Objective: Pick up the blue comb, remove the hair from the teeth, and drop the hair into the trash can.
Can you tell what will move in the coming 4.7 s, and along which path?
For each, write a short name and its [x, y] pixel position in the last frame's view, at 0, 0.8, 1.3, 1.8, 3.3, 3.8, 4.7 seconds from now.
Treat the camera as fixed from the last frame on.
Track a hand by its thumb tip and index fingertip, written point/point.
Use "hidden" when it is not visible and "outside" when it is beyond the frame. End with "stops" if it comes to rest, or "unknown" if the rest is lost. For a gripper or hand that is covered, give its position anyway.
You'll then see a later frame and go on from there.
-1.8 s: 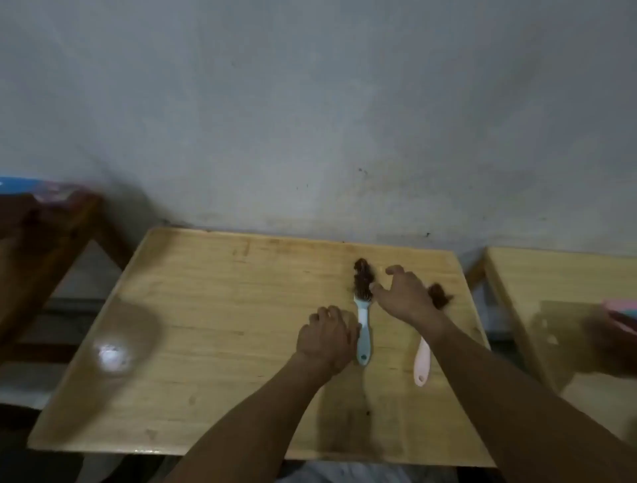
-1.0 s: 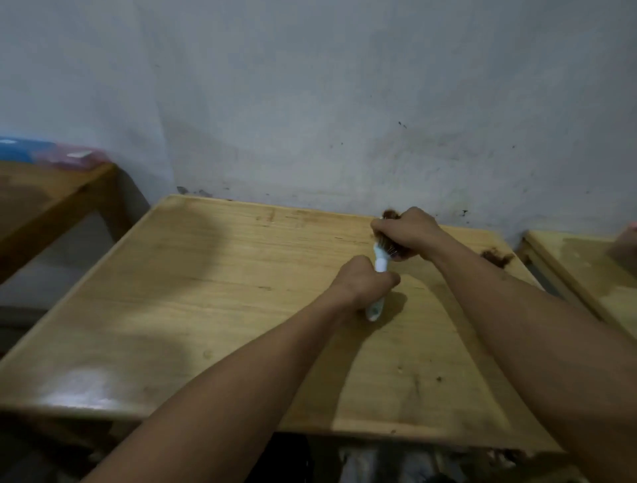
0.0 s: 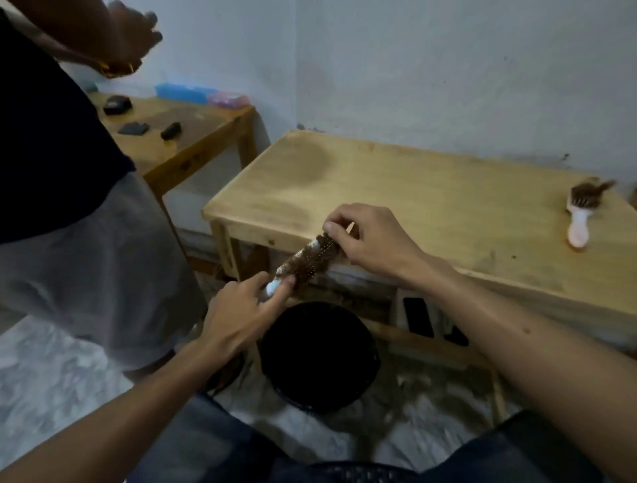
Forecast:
light blue comb: [279, 284] [278, 343] [263, 340] [277, 330] [241, 323] [273, 333] [280, 332]
clump of brown hair: [312, 258] [310, 323] [284, 321] [302, 309] [253, 310] [290, 319] [295, 319]
left hand: [288, 275]/[269, 299] [291, 339]/[270, 359] [275, 333]/[257, 359] [292, 323]/[273, 346] [252, 311]/[241, 348] [289, 327]/[268, 349] [299, 326]/[272, 346]
right hand: [329, 226]/[327, 232] [350, 303]/[346, 305] [343, 310]/[339, 309] [317, 311]/[316, 311] [367, 295]/[358, 299] [327, 309]/[330, 302] [334, 296]/[334, 304]

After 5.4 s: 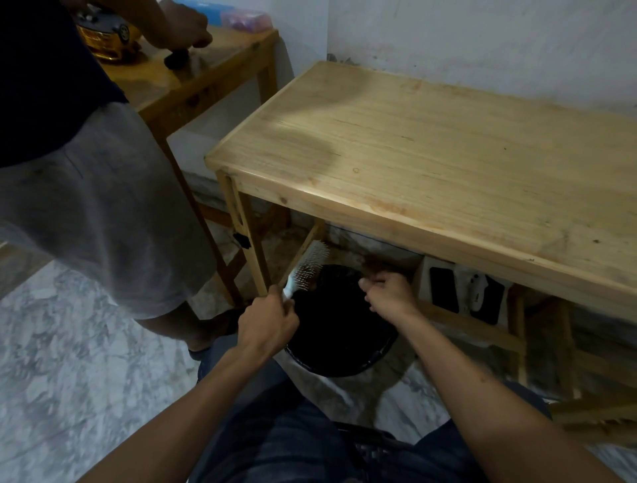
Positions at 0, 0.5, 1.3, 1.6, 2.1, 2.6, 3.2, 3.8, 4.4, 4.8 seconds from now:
light blue comb: [292, 285] [297, 287] [294, 286] [285, 285] [304, 285] [303, 288] [305, 285] [282, 293] [300, 300] [306, 301]
clump of brown hair: [308, 278] [327, 280] [334, 292] [344, 296] hidden hidden hidden hidden hidden hidden
left hand: [294, 299]/[286, 296] [298, 299]/[291, 295] [296, 304]/[289, 298] [287, 303]/[281, 297] [304, 300]/[298, 292] [303, 299]/[296, 294] [300, 298]/[297, 285] [283, 308]/[279, 302] [303, 304]/[297, 303] [305, 313]/[298, 303]
right hand: [360, 277]/[363, 280] [350, 276]/[345, 281] [341, 289]/[336, 297] [359, 290]/[353, 295] [340, 277]/[339, 283] [344, 270]/[351, 266] [350, 280]/[347, 277] [357, 270]/[348, 270] [341, 267]/[344, 260] [326, 285]/[326, 279]

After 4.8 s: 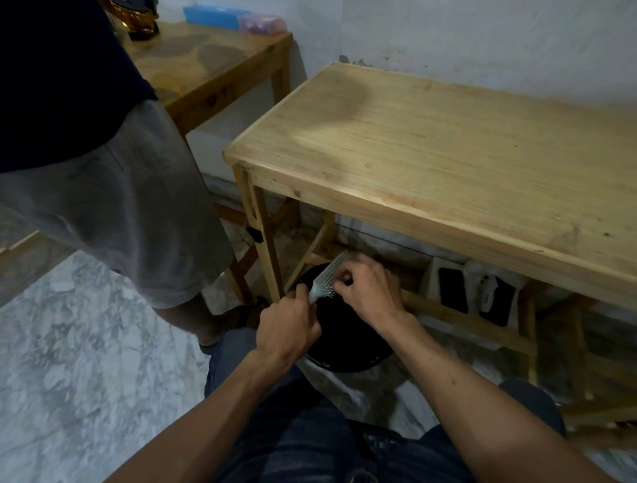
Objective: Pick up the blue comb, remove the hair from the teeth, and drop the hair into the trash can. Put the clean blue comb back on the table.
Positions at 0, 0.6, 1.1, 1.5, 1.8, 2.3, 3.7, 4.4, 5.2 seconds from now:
light blue comb: [317, 293] [320, 288] [321, 291] [320, 286] [320, 286] [299, 286] [302, 283] [285, 253] [415, 109]
left hand: [316, 305]/[308, 295] [318, 301]/[311, 290] [318, 302]/[312, 294] [317, 299]/[311, 292] [319, 296]/[311, 293] [298, 296]/[293, 289] [303, 288]/[299, 281] [286, 268]/[285, 261] [415, 120]/[401, 128]
right hand: [335, 278]/[336, 272] [338, 273]/[339, 266] [339, 274]/[337, 270] [337, 269]/[336, 267] [343, 267]/[345, 268] [373, 263]/[373, 284] [348, 259]/[345, 270] [308, 219]/[319, 193] [420, 91]/[427, 96]

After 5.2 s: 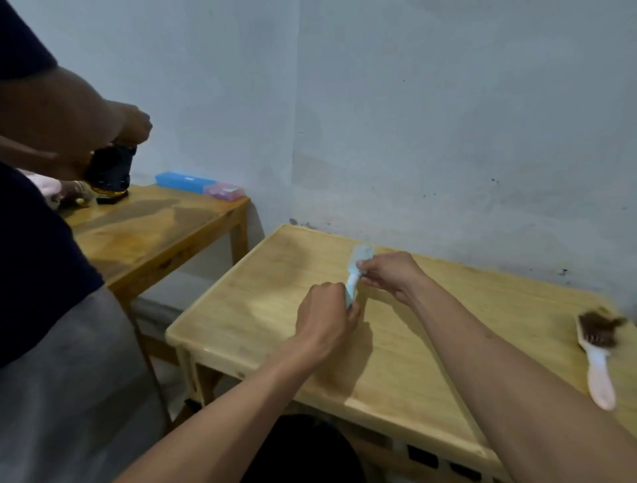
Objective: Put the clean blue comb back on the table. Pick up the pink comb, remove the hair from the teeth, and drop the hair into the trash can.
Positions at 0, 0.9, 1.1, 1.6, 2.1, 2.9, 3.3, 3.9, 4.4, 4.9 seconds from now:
light blue comb: [353, 278] [354, 258] stops
pink comb: [596, 357] [596, 357] [596, 357] [578, 348] [539, 323] [284, 406] outside outside outside outside
clump of reddish-brown hair: [599, 328] [599, 328] [599, 328] [583, 323] [558, 295] [311, 344] [272, 466] [314, 456] [295, 455] [284, 448]
left hand: [352, 299]/[341, 301] [360, 274]/[342, 263] [360, 262]/[345, 250] [606, 361]/[552, 351] [569, 370]/[544, 355] [311, 418]/[309, 435] outside outside outside [268, 457]/outside
right hand: [356, 267]/[362, 269] [358, 246]/[367, 252] [384, 237]/[389, 248] [561, 295]/[594, 308] [553, 293]/[561, 294] [342, 348]/[342, 342] [300, 462]/[300, 470] [349, 440]/[346, 451] outside/[303, 445] outside

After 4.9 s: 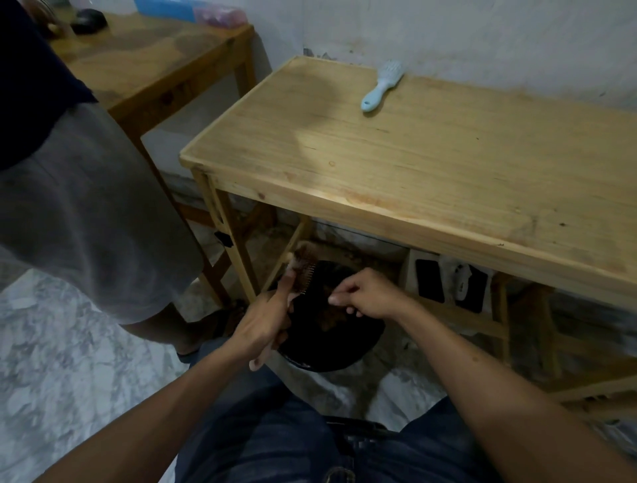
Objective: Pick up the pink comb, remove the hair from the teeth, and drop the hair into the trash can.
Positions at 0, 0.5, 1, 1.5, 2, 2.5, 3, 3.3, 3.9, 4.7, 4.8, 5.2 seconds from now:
pink comb: [285, 302] [296, 292] [265, 303] [296, 298] [271, 296] [294, 295] [287, 295] [302, 290] [304, 296] [296, 293] [299, 295] [301, 289]
clump of reddish-brown hair: [307, 273] [315, 274] [337, 273] [315, 273] [339, 267] hidden hidden hidden hidden hidden hidden hidden
left hand: [292, 267]/[297, 313] [298, 271]/[300, 316] [268, 272]/[285, 308] [294, 275]/[303, 300] [270, 273]/[281, 311] [298, 282]/[292, 302] [294, 278]/[283, 299] [308, 278]/[298, 302] [288, 281]/[299, 302] [294, 291]/[297, 310] [306, 294]/[301, 306] [306, 290]/[304, 289]
right hand: [331, 297]/[330, 299] [327, 291]/[320, 277] [350, 269]/[347, 270] [318, 276]/[319, 267] [352, 270]/[350, 272] [319, 260]/[329, 253] [348, 253]/[345, 259] [332, 289]/[331, 256] [331, 284]/[328, 272] [357, 257]/[356, 265] [359, 262]/[354, 268] [333, 272]/[332, 272]

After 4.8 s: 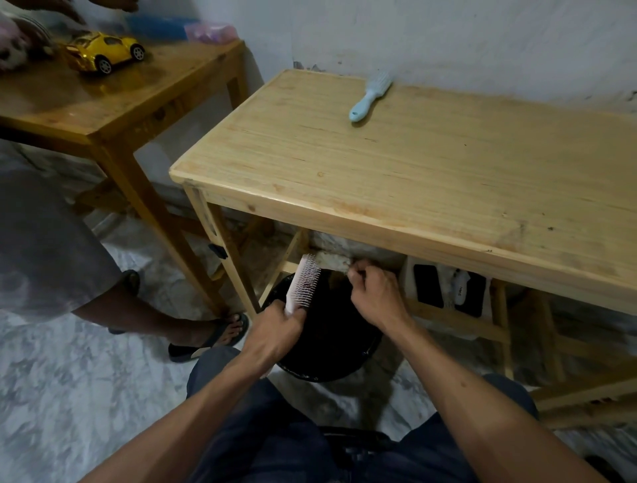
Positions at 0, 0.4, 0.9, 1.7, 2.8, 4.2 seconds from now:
pink comb: [293, 307] [295, 300] [310, 299] [306, 297] [292, 301] [244, 296]
left hand: [301, 305]/[296, 317] [300, 301]/[299, 300] [311, 303]/[306, 301] [306, 299]/[305, 310] [293, 302]/[287, 312] [244, 302]/[242, 317]
right hand: [353, 271]/[349, 277] [327, 282]/[327, 282] [330, 284]/[331, 287] [330, 299]/[324, 290] [322, 273]/[322, 282] [271, 251]/[273, 267]

